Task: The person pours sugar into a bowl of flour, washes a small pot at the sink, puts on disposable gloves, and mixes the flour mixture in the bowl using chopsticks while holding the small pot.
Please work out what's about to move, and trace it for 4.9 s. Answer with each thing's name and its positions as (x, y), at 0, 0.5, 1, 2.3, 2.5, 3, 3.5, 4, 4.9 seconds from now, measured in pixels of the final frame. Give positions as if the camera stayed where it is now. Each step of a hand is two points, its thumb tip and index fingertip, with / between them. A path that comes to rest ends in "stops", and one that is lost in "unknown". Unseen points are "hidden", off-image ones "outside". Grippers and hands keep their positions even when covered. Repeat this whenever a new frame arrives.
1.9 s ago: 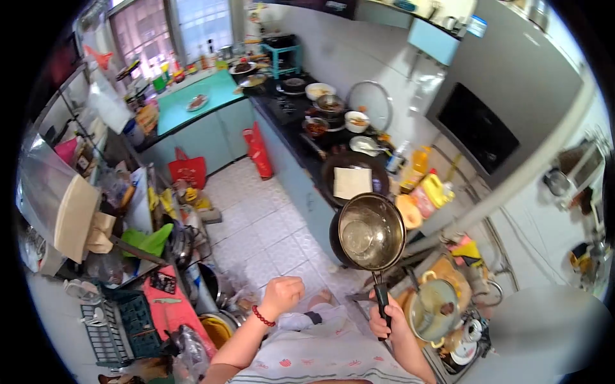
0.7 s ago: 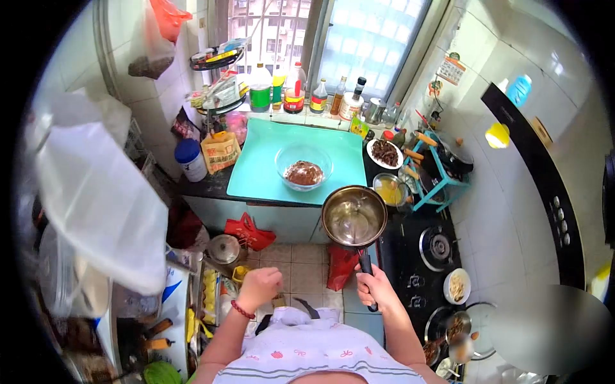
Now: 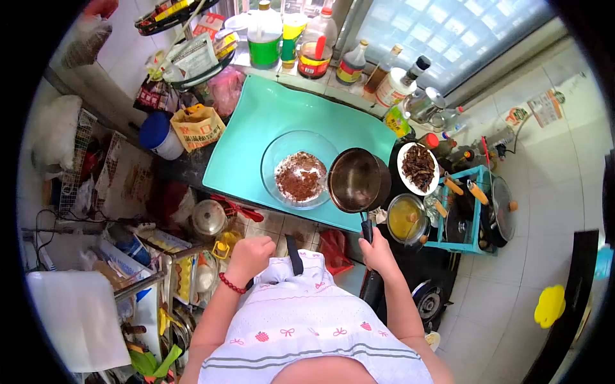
small metal pot with black handle: (358, 180) (338, 166) (354, 152) (373, 176) (371, 182) stops
left hand: (269, 251)/(267, 254) (261, 230)/(259, 233) (250, 232)/(249, 234) (255, 228)/(254, 230) (255, 228)/(255, 231) (253, 235)/(256, 236) (152, 239)/(173, 211) (210, 308)/(192, 286) (205, 379)/(190, 361)
right hand: (361, 240)/(365, 235) (352, 222)/(357, 219) (357, 209)/(364, 204) (364, 216)/(366, 212) (369, 228)/(370, 221) (388, 203)/(407, 197) (183, 265)/(178, 230) (196, 302)/(200, 308) (198, 380)/(189, 371)

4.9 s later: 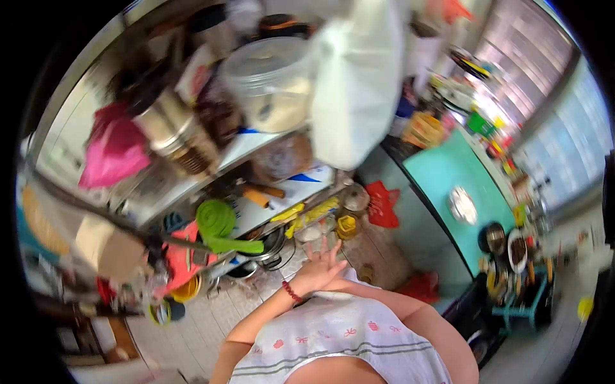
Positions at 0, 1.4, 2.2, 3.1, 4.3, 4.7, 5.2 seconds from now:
left hand: (344, 264)/(337, 243) (170, 372)/(177, 368) (113, 380)/(117, 378) (72, 347)/(74, 347) unknown
right hand: (305, 270)/(303, 256) (174, 359)/(174, 355) (108, 368)/(106, 368) (81, 332)/(79, 325) (58, 318)/(58, 316) (57, 301)/(58, 299) (49, 270)/(49, 268)

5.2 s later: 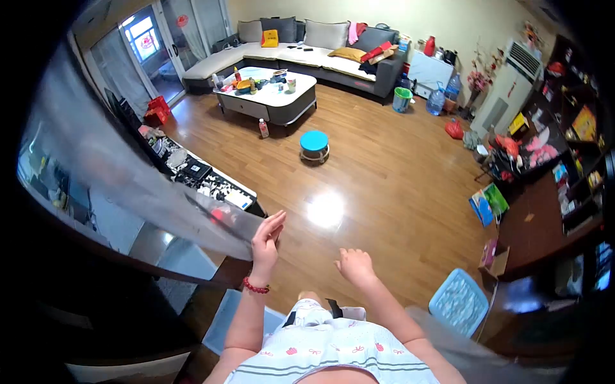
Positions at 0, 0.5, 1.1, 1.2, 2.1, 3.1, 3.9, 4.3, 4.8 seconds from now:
pink disposable glove: hidden hidden (228, 88) (228, 88) (228, 88) (226, 77) (229, 56) (254, 39) (296, 85)
pink disposable glove: hidden hidden (230, 87) (230, 87) (230, 87) (226, 76) (225, 58) (234, 90) (268, 112)
left hand: (272, 238)/(284, 215) (258, 96)/(263, 87) (240, 66)/(241, 63) (232, 68)/(233, 64) (207, 64)/(209, 63) (209, 68)/(210, 69) (229, 54)/(229, 55) (254, 40)/(256, 40) (303, 84)/(304, 86)
right hand: (336, 264)/(344, 258) (320, 134)/(322, 131) (283, 75)/(284, 74) (266, 69)/(268, 68) (220, 78)/(224, 79) (222, 78)/(224, 79) (225, 59)/(228, 58) (233, 88)/(235, 93) (263, 114)/(265, 115)

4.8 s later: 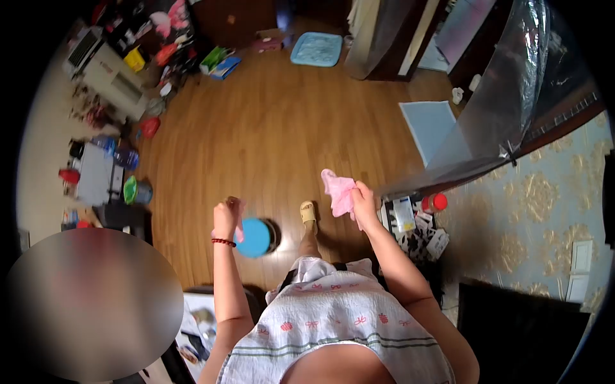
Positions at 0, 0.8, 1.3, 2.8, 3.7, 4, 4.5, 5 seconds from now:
pink disposable glove: (237, 219) (387, 50) (459, 43) outside outside outside outside outside
pink disposable glove: (339, 192) (449, 81) (501, 98) (468, 1) outside outside outside outside
left hand: (232, 201)/(233, 202) (390, 58)/(388, 58) (465, 39)/(463, 39) outside outside outside outside outside
right hand: (351, 191)/(348, 190) (458, 85)/(455, 84) (506, 105)/(506, 103) outside outside outside outside outside

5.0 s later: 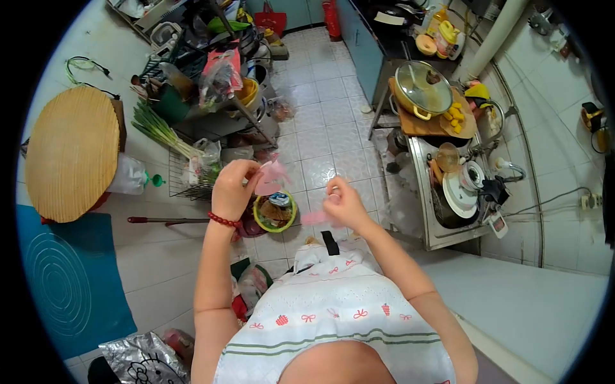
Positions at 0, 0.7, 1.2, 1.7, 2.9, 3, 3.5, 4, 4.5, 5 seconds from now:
pink disposable glove: (272, 177) (252, 197) (295, 226) (288, 212) (284, 192) (275, 188) (291, 190) (266, 214) (265, 147) (309, 62)
pink disposable glove: (320, 213) (293, 212) hidden hidden hidden hidden (302, 233) (311, 209) (308, 152) (326, 61)
red bead bracelet: hidden hidden hidden hidden hidden hidden (262, 219) (284, 192) (279, 113) (359, 31)
left hand: (260, 175)/(256, 171) (246, 227)/(248, 224) (290, 244)/(292, 236) (306, 209)/(307, 199) (290, 172)/(290, 163) (285, 169)/(274, 157) (291, 176)/(298, 166) (276, 200)/(276, 190) (272, 130)/(282, 132) (320, 55)/(324, 58)
right hand: (327, 199)/(331, 202) (264, 195)/(274, 201) (310, 218)/(318, 217) (299, 238)/(302, 239) (298, 212)/(304, 212) (290, 223)/(295, 218) (287, 210)/(289, 216) (295, 194)/(298, 199) (295, 120)/(291, 130) (360, 42)/(361, 46)

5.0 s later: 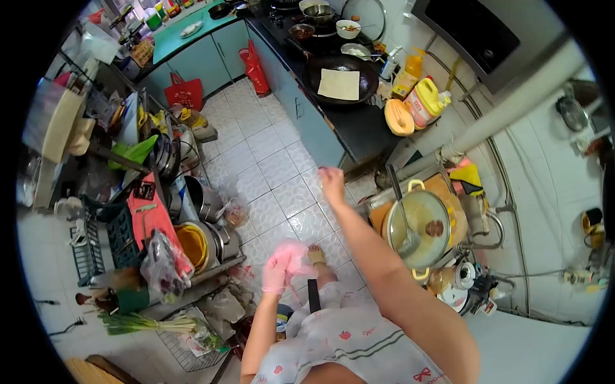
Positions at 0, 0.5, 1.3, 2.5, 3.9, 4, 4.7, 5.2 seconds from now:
pink disposable glove: (276, 272) (258, 248) outside outside outside outside (251, 292) (163, 134)
pink disposable glove: (296, 259) (270, 233) (284, 377) outside outside outside (306, 263) (214, 141)
red bead bracelet: (324, 173) (359, 134) stops
left hand: (285, 252)/(291, 249) (264, 229)/(270, 227) (284, 379)/(281, 375) outside outside outside (252, 262)/(257, 223) (142, 126)/(161, 107)
right hand: (322, 169)/(322, 172) (360, 132)/(362, 133) (282, 381)/(284, 374) outside outside outside/(271, 381) (310, 226)/(273, 212) (194, 135)/(198, 120)

